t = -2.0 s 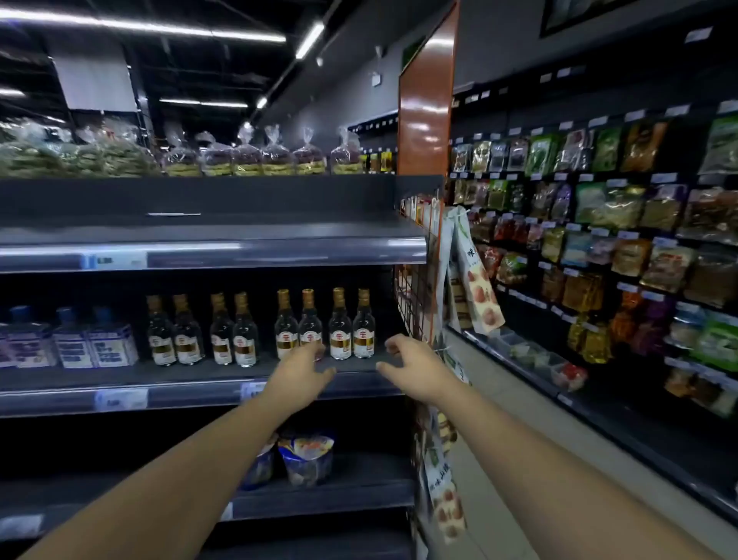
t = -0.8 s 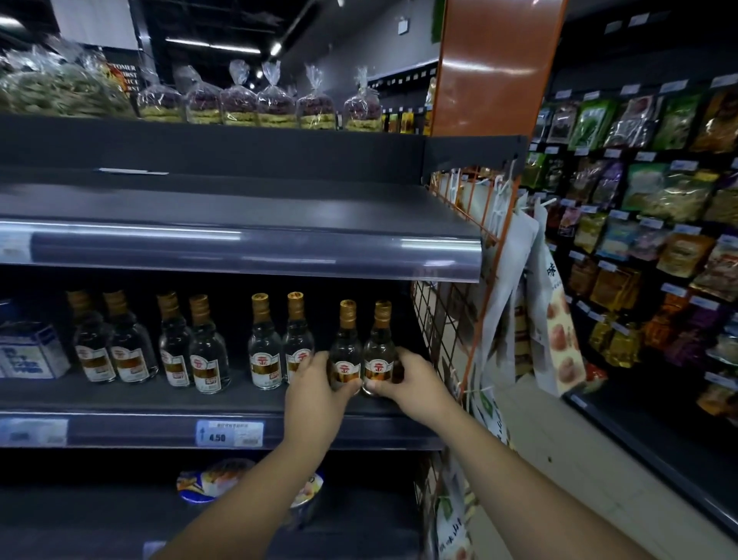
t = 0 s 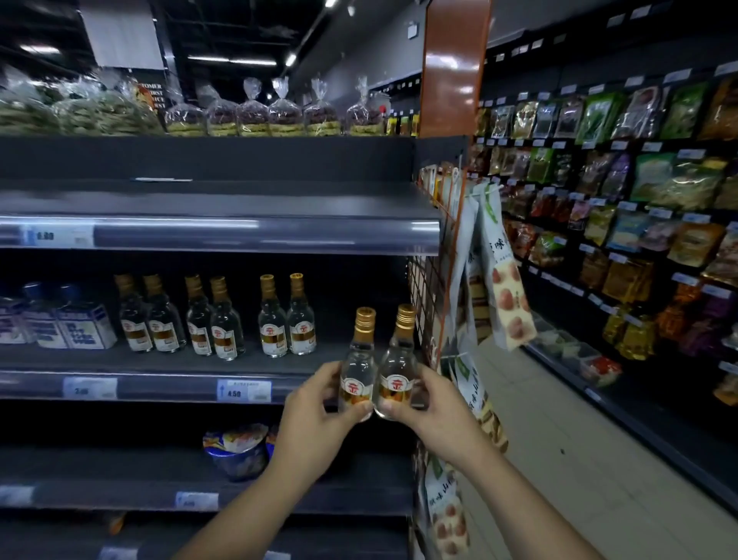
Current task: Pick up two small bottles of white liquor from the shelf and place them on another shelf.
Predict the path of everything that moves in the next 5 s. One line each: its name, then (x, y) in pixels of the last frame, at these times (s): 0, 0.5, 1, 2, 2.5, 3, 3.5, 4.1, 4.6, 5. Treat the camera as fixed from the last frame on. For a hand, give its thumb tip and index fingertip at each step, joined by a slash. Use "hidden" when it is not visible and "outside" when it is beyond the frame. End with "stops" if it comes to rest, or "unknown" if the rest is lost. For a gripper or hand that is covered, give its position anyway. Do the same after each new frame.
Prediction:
small clear liquor bottle with gold cap: (359, 369) outside hidden hidden hidden hidden hidden hidden hidden hidden
small clear liquor bottle with gold cap: (398, 367) outside hidden hidden hidden hidden hidden hidden hidden hidden
left hand: (369, 405)/(364, 367) outside unknown
right hand: (378, 401)/(384, 369) outside unknown

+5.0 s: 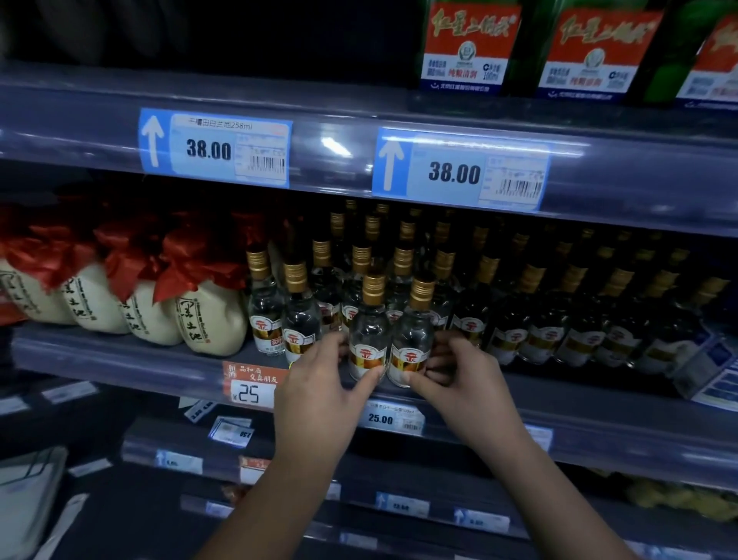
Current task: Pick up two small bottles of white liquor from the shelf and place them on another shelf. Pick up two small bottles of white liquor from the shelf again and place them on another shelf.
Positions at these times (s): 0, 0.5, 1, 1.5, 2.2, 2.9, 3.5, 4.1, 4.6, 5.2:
small clear liquor bottle with gold cap: (369, 337) (351, 331) (349, 331) (349, 336) hidden hidden hidden hidden hidden hidden
small clear liquor bottle with gold cap: (413, 339) (396, 332) (395, 332) (394, 340) hidden hidden hidden hidden hidden hidden
left hand: (384, 366)/(349, 333) (367, 367)/(331, 341) (365, 362)/(325, 328) (326, 437)/(304, 392) unknown
right hand: (398, 373)/(417, 348) (383, 368)/(400, 340) (385, 368)/(402, 340) (388, 452)/(396, 393) outside unknown

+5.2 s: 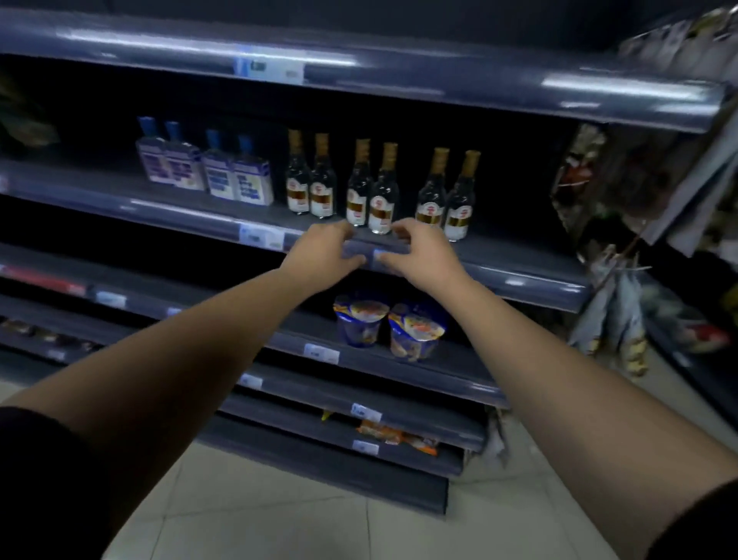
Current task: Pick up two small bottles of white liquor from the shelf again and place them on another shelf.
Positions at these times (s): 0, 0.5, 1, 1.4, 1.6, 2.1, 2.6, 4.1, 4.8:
small clear liquor bottle with gold cap: (431, 196) (431, 196) (427, 196) (431, 200) (441, 196) (529, 351) hidden hidden hidden
small clear liquor bottle with gold cap: (461, 201) (461, 201) (456, 200) (460, 200) (474, 198) (574, 387) hidden hidden hidden
left hand: (363, 257)/(348, 235) (425, 234)/(407, 216) (436, 233)/(418, 219) (438, 231)/(424, 216) (452, 229)/(435, 214) (520, 402)/(520, 369) unknown
right hand: (377, 255)/(394, 225) (456, 251)/(475, 232) (440, 234)/(453, 219) (443, 228)/(453, 211) (455, 228)/(462, 212) (529, 413)/(548, 399) unknown

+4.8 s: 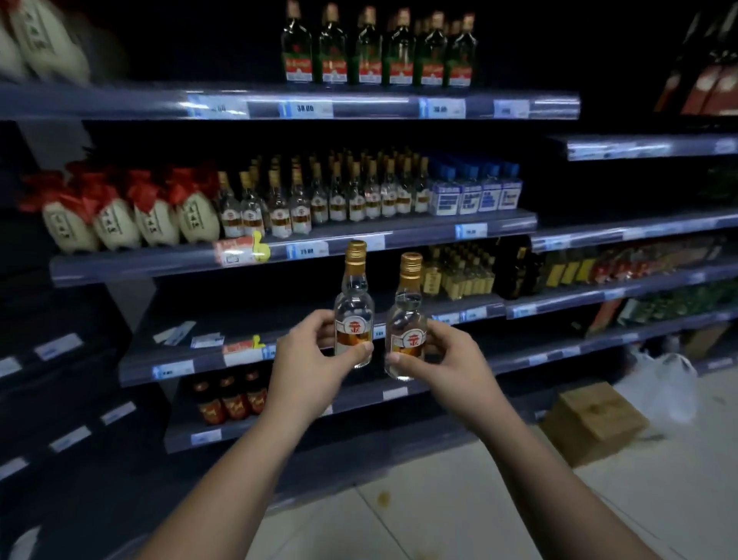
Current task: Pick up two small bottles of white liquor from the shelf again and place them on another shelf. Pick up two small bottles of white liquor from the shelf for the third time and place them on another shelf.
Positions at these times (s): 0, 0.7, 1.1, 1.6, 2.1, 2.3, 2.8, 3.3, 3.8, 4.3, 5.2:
small clear liquor bottle with gold cap: (354, 309) (336, 210) (335, 205) (337, 211) (325, 212) (324, 212) (322, 211) (321, 211) (321, 209) (321, 209) hidden
small clear liquor bottle with gold cap: (406, 322) (367, 206) (358, 202) (359, 205) (347, 207) (346, 207) (344, 206) (341, 208) (342, 207) (342, 207) hidden
left hand: (371, 348)/(356, 325) (349, 226)/(337, 216) (349, 215)/(335, 206) (350, 220)/(336, 212) (338, 221)/(318, 215) (337, 223)/(318, 215) (337, 222)/(313, 213) (334, 223)/(310, 211) (333, 226)/(315, 215) (316, 287)/(305, 264) outside
right hand: (390, 361)/(396, 337) (361, 226)/(362, 215) (353, 220)/(354, 210) (354, 226)/(357, 212) (345, 224)/(349, 212) (344, 224)/(348, 213) (342, 224)/(347, 214) (340, 226)/(347, 217) (353, 229)/(359, 214) (361, 288)/(366, 258) outside

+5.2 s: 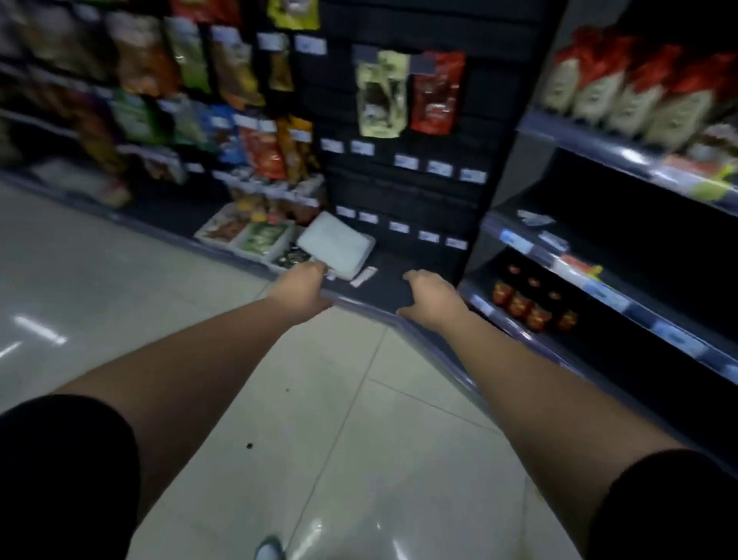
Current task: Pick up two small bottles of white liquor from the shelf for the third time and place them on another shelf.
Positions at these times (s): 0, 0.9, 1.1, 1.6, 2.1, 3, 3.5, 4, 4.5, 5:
left hand: (333, 301)/(323, 276) outside outside outside unknown
right hand: (401, 313)/(408, 285) outside outside outside unknown

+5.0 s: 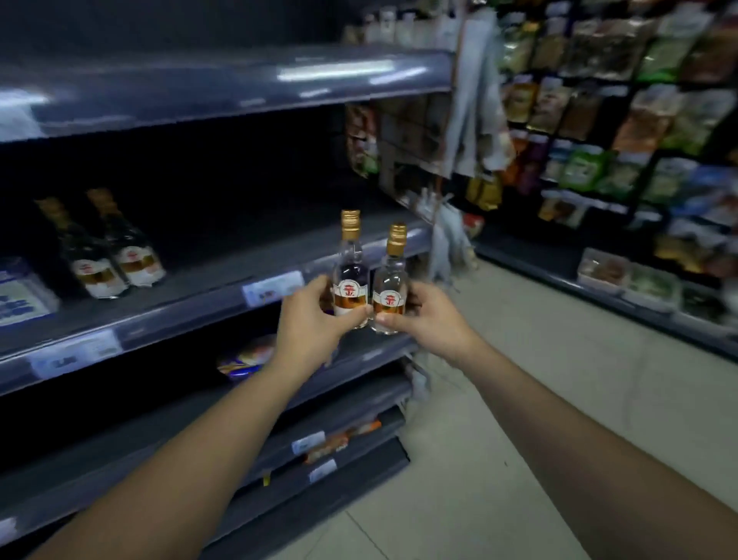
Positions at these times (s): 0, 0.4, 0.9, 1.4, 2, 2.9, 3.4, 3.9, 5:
small clear liquor bottle with gold cap: (351, 275) (703, 361) outside outside outside outside hidden outside outside
small clear liquor bottle with gold cap: (391, 284) outside outside outside outside hidden hidden hidden hidden
left hand: (369, 310)/(353, 292) (702, 407)/(687, 374) outside outside outside outside unknown
right hand: (376, 321)/(377, 296) (701, 410)/(710, 384) outside outside outside outside unknown

